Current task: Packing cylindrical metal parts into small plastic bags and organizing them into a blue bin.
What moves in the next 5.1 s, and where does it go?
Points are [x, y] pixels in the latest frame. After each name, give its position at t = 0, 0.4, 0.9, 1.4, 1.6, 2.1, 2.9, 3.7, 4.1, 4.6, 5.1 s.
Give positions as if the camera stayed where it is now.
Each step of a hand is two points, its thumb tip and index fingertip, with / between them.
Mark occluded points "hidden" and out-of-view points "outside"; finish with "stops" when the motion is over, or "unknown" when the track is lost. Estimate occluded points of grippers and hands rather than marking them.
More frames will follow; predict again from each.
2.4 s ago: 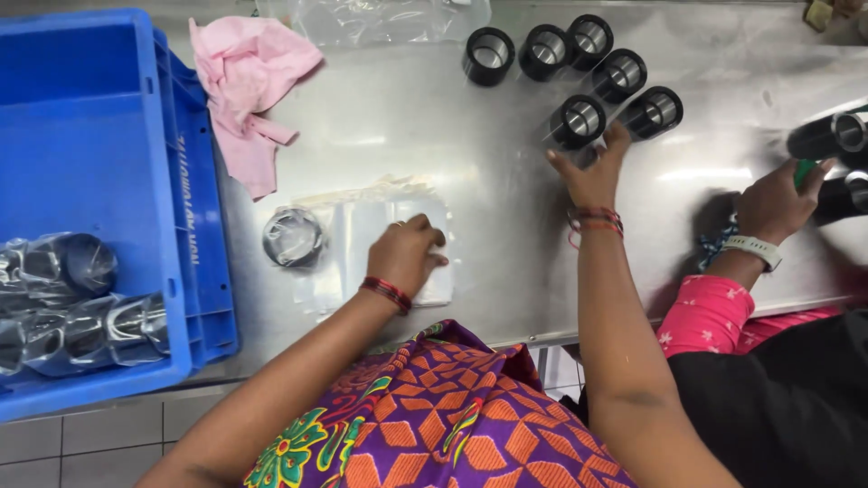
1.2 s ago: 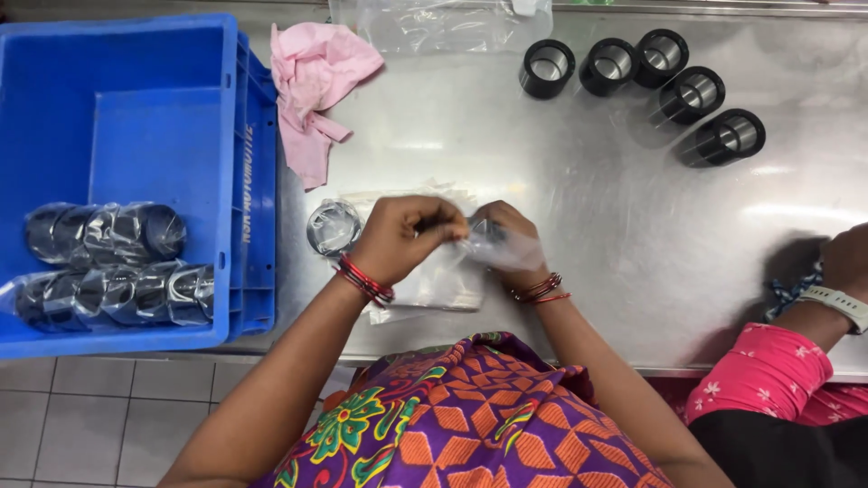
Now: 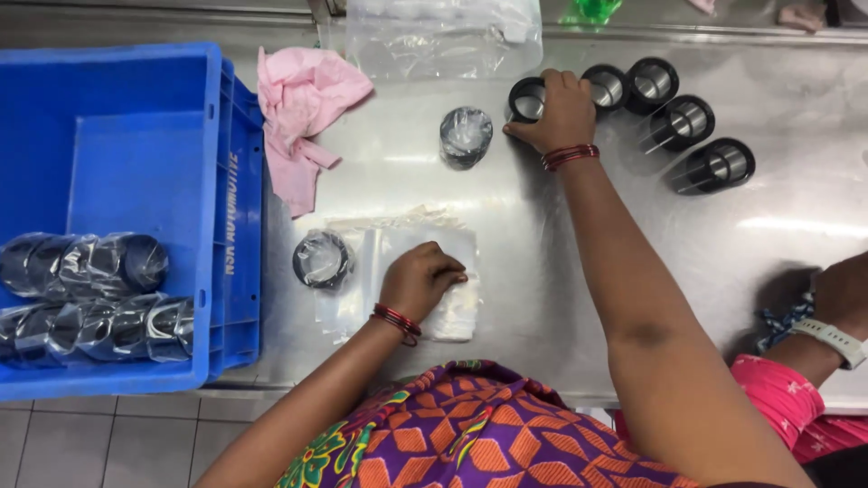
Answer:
black cylindrical metal part: [530, 102] [505, 251] [476, 277] [453, 267] [459, 267] [493, 237] [476, 179] stops
black cylindrical metal part: [605, 88] [605, 88] [605, 88] [605, 88] [605, 88] [605, 88] [571, 195] [533, 269] [504, 248] [541, 246] [573, 177]
left hand: [462, 277]/[458, 272] [460, 271]/[457, 266] [468, 255]/[464, 249] [442, 270]/[445, 252] [444, 269]/[448, 255] [458, 284]/[450, 250] [490, 270]/[481, 261] [519, 232]/[524, 226] [495, 263]/[495, 223] [484, 274]/[477, 243] [480, 290]/[478, 286]
right hand: [511, 133]/[546, 77] [507, 272]/[505, 225] [455, 313]/[459, 241] [466, 301]/[462, 257] [462, 294]/[463, 259] [496, 258]/[508, 232] [544, 220]/[578, 165] [519, 280]/[521, 233] [504, 252]/[523, 240] [514, 253]/[536, 241] [759, 249]/outside

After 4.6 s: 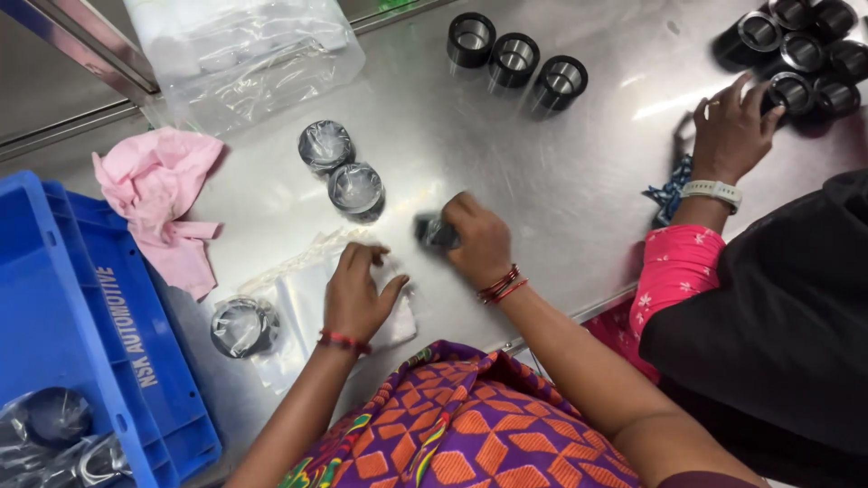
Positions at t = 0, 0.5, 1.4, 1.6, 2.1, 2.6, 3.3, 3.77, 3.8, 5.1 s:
black cylindrical metal part: [437, 230] [422, 159] stops
left hand: [405, 277]/[386, 252] [410, 293]/[407, 289] [408, 283]/[405, 281] [406, 282]/[402, 280] [401, 282]/[398, 280] [395, 280]/[392, 278] stops
right hand: [427, 245]/[442, 226] [632, 150]/[728, 112] [604, 211]/[618, 168] [637, 211]/[651, 188] [687, 242]/[681, 198] [701, 287]/[687, 255] [706, 241]/[698, 215] [703, 196]/[712, 204] [734, 187]/[740, 205] [677, 271]/[706, 216]

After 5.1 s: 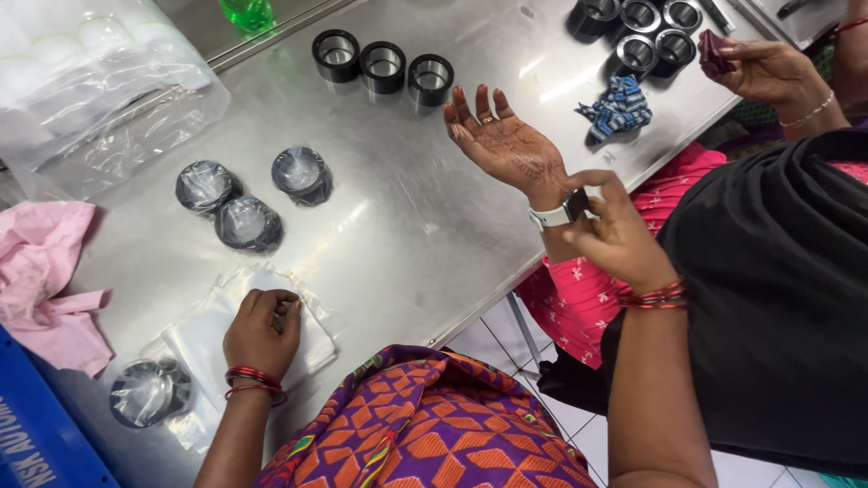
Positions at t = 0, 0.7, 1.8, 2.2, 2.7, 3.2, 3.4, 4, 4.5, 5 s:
black cylindrical metal part: [430, 80] [430, 80] [443, 85] [414, 155] [378, 295] [324, 324] [318, 309] [349, 269] [241, 171] [241, 171]
black cylindrical metal part: hidden hidden hidden hidden hidden [292, 241] [292, 241] [292, 241] [390, 182] [278, 338]
left hand: [297, 303]/[293, 302] [299, 303]/[294, 302] [309, 322]/[310, 313] [317, 308]/[315, 301] [334, 301]/[330, 298] [324, 286]/[318, 281] [302, 305]/[305, 299] [324, 288]/[301, 264] [326, 309]/[323, 310] [330, 306]/[324, 301]
right hand: [560, 239]/[573, 184] [573, 235]/[571, 197] [426, 116]/[470, 49] [407, 181]/[412, 129] [396, 310]/[381, 236] [343, 346]/[311, 283] [330, 297]/[339, 277] [369, 257]/[366, 244] [408, 183]/[431, 126] [369, 299]/[360, 253]

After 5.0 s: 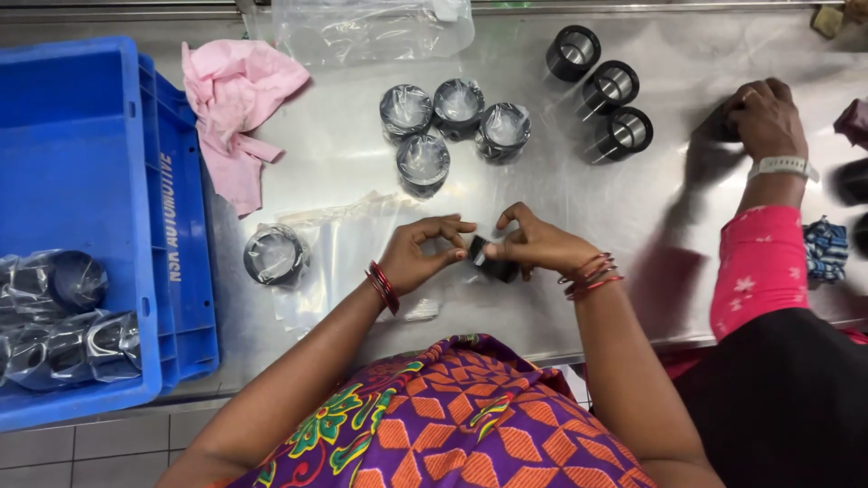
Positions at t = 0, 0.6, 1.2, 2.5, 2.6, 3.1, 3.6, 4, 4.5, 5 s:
black cylindrical metal part: [494, 259] [469, 241] [513, 217] [510, 175] stops
black cylindrical metal part: [624, 133] [624, 133] [624, 133] [502, 275] [487, 261] [482, 247] [586, 144] stops
black cylindrical metal part: hidden hidden [685, 132] [685, 132] [685, 132] [685, 132] [685, 132] [635, 176] [446, 265] [393, 324]
left hand: [462, 255]/[460, 248] [450, 265]/[453, 214] [439, 259]/[437, 226] [501, 248]/[494, 241] [485, 240]/[483, 230] [452, 251]/[458, 233] [470, 283]/[474, 269] [472, 253]/[469, 246] [476, 249]/[480, 241] [469, 276]/[470, 242]
right hand: [496, 268]/[501, 225] [462, 241]/[481, 229] [506, 230]/[519, 220] [484, 294]/[473, 235] [460, 280]/[468, 222] [477, 277]/[480, 239] [570, 202]/[609, 144] [593, 209]/[627, 161] [519, 223]/[514, 216] [477, 253]/[492, 242]

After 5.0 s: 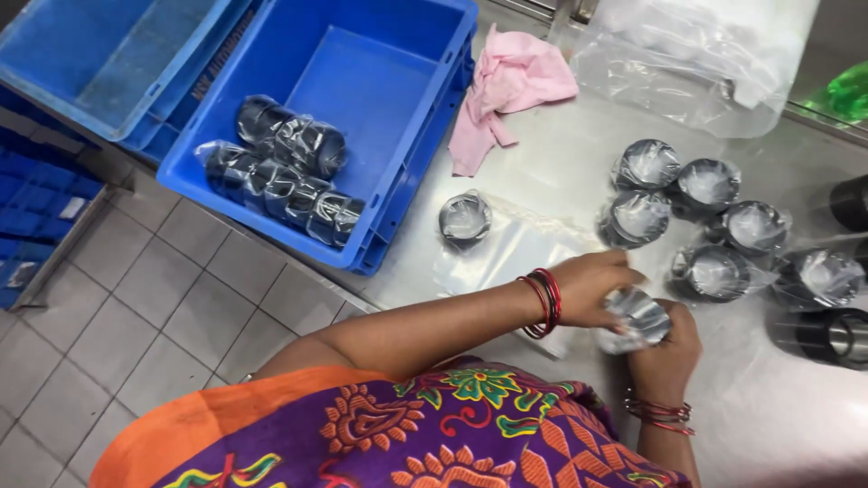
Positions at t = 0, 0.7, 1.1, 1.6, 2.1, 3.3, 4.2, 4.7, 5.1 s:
black cylindrical metal part: [647, 165] [647, 165] [647, 165] [647, 165] [647, 165] [647, 165] [655, 195] [714, 215] [724, 228]
black cylindrical metal part: [635, 218] [635, 218] [638, 221] [639, 236] [432, 190] hidden hidden hidden hidden
black cylindrical metal part: [750, 229] [750, 229] [750, 229] [750, 229] [750, 229] [750, 229] [867, 279] [807, 291] [767, 300]
black cylindrical metal part: [704, 188] [704, 188] [704, 188] [704, 188] [704, 188] [704, 188] [704, 188] [718, 240] [716, 251]
black cylindrical metal part: [711, 274] [711, 274] [710, 264] [676, 253] [444, 195] hidden hidden hidden hidden
black cylindrical metal part: [818, 281] [818, 281] [818, 281] [818, 281] [818, 281] [818, 281] [815, 290] [777, 295] [744, 305]
black cylindrical metal part: [637, 319] [864, 290] [810, 258] [745, 276] [384, 207] [338, 151] hidden hidden hidden
left hand: [619, 325]/[637, 296] [608, 279]/[626, 236] [638, 251]/[638, 190] [641, 271]/[652, 204] [440, 243]/[465, 160] [351, 215]/[383, 163] [628, 228]/[665, 165] [682, 234]/[722, 184] [692, 246]/[717, 207]
right hand: [632, 310]/[652, 308] [755, 299]/[767, 290] [671, 272]/[763, 241] [672, 278]/[720, 238] [431, 234]/[448, 155] [373, 214]/[370, 178] [799, 292]/[850, 249] [752, 302]/[803, 258] [730, 300]/[775, 265]

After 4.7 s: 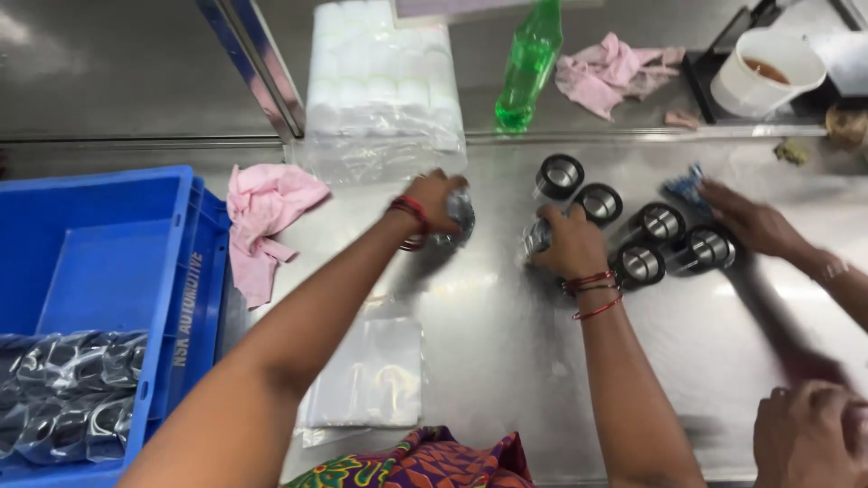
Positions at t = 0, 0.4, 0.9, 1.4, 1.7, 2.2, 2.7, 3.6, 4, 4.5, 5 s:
black cylindrical metal part: [453, 209] [459, 216] [150, 259] [47, 295] [32, 293] outside outside stops
black cylindrical metal part: [541, 237] [514, 258] [228, 252] [118, 279] [47, 307] [36, 296] [21, 283] stops
black cylindrical metal part: [559, 178] [559, 178] [559, 178] [559, 178] [559, 178] [559, 178] [559, 178] [559, 178] [559, 178] [559, 178] [536, 178]
black cylindrical metal part: [454, 228] [455, 236] [163, 262] [67, 287] [53, 286] [24, 285] outside stops
black cylindrical metal part: [536, 249] [515, 269] [287, 242] [175, 271] [127, 297] [82, 288] [63, 283] stops
black cylindrical metal part: [637, 264] [637, 264] [637, 264] [637, 264] [637, 264] [637, 264] [599, 260] [407, 300] [442, 298] [443, 294] [431, 206]
left hand: [457, 234]/[464, 183] [466, 240]/[470, 201] [261, 248]/[244, 207] [147, 243]/[157, 250] [128, 258]/[138, 263] [84, 275]/[85, 263] [358, 352]/[370, 346] [391, 281]/[392, 279] [393, 288]/[399, 281] [422, 302]/[420, 285] [398, 342]/[394, 340]
right hand: [529, 263]/[541, 213] [512, 270]/[523, 227] [287, 208]/[275, 192] [154, 207]/[158, 247] [122, 229]/[163, 253] [170, 220]/[159, 230] [565, 265]/[613, 257] [436, 289]/[446, 278] [414, 299]/[425, 283] [428, 303]/[443, 288] [514, 181]/[543, 142]

